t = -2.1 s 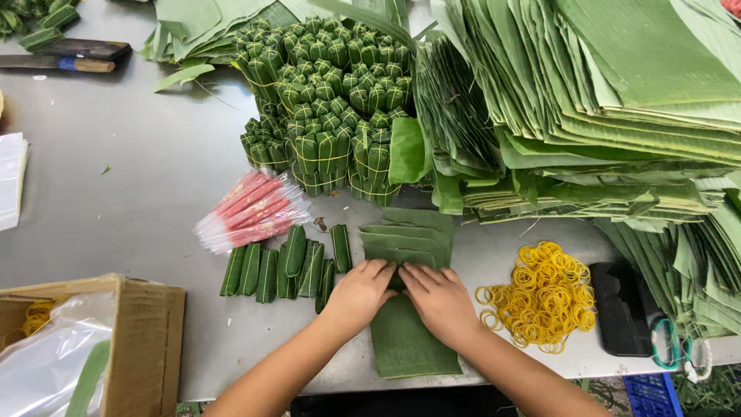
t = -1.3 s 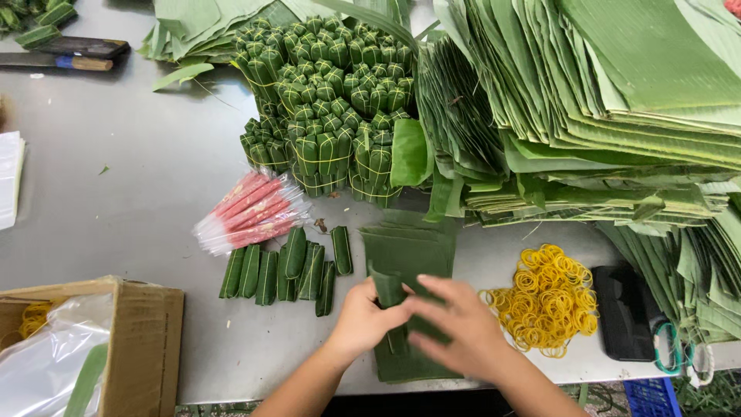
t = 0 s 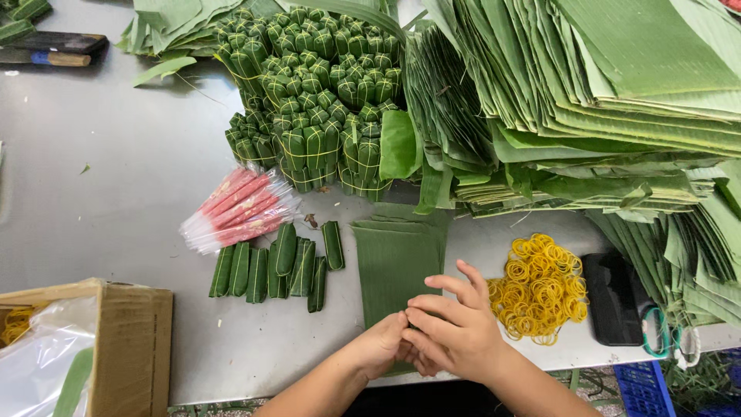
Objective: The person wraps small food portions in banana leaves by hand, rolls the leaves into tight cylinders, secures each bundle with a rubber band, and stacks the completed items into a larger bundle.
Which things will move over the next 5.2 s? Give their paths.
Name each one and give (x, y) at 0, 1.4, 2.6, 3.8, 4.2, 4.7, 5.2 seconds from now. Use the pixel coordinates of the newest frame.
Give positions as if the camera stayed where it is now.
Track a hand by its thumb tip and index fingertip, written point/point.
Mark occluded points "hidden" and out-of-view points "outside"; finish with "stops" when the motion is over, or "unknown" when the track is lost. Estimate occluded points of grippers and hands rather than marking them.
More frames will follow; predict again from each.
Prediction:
rolled banana leaf parcel: hidden (426, 320) (383, 287) (395, 326) (395, 318) (285, 285) (263, 278)
yellow rubber band: hidden hidden (400, 292) (416, 291) (407, 323) hidden hidden
left hand: (406, 312)/(438, 338) (434, 360)/(420, 286) (370, 315)/(389, 264) (408, 344)/(376, 293) (404, 359)/(391, 276) (298, 325)/(280, 256) (349, 340)/(345, 329)
right hand: (411, 333)/(411, 316) (478, 303)/(478, 289) (409, 300)/(408, 295) (410, 315)/(399, 271) (404, 327)/(391, 292) (401, 294)/(425, 249) (429, 292)/(443, 253)

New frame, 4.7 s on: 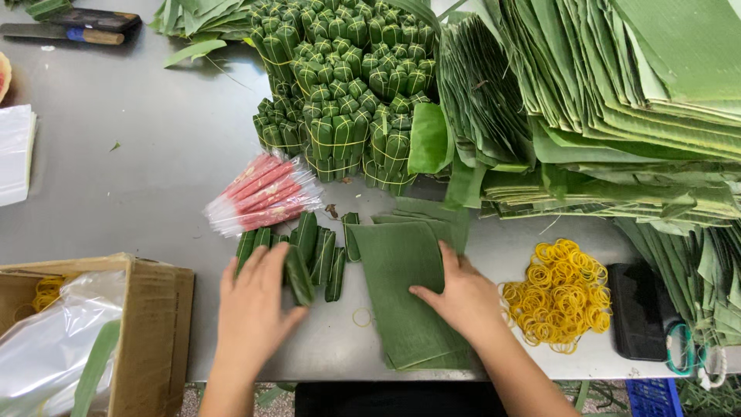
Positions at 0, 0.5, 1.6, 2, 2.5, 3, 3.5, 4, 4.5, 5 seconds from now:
rolled banana leaf parcel: (298, 276) (275, 267) (275, 267) (275, 267) (275, 267) hidden hidden hidden hidden hidden
bunch of banana leaf rolls: (306, 248) (306, 248) (306, 248) (306, 248) (306, 248) (301, 262) (346, 257) (367, 274) (393, 283) (425, 296)
small stack of cut banana leaves: (411, 293) (422, 289) (414, 275) (414, 275) (426, 289) (433, 293) stops
yellow rubber band: (361, 316) (359, 317) (386, 317) (397, 316) hidden hidden hidden hidden hidden hidden
left hand: (308, 315)/(293, 246) (358, 333)/(354, 322) (423, 353)/(430, 338) (395, 319)/(396, 314) (406, 335)/(393, 293) (291, 250)/(249, 228) (359, 274)/(303, 228) (395, 322)/(348, 234) (413, 336)/(356, 243) (443, 353)/(395, 251)
right hand: (413, 289)/(438, 244) (442, 288)/(457, 249) (276, 317)/(267, 309) (407, 327)/(401, 305) (473, 276)/(471, 253) (317, 255)/(352, 218) (352, 263)/(356, 221) (391, 338)/(381, 233) (409, 348)/(406, 236) (430, 363)/(453, 253)

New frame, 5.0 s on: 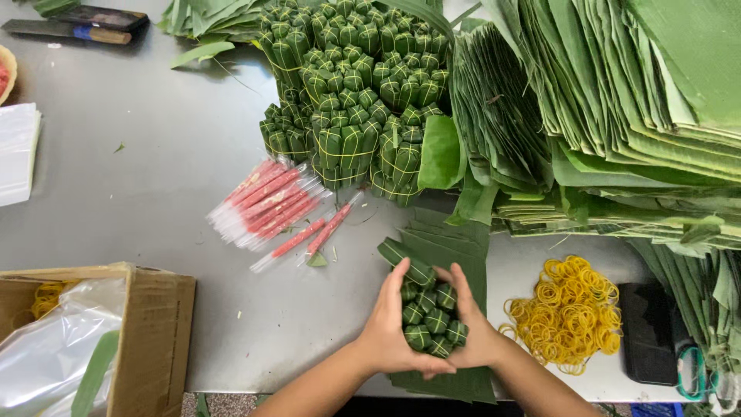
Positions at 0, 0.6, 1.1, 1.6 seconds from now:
bunch of banana leaf rolls: (430, 313) (433, 322) (436, 301) (435, 260)
left hand: (445, 371)/(399, 263) (447, 375)/(422, 273) (445, 340)/(418, 260) (449, 276)/(409, 218)
right hand: (431, 379)/(458, 267) (428, 384)/(458, 273) (431, 354)/(447, 255) (440, 291)/(443, 221)

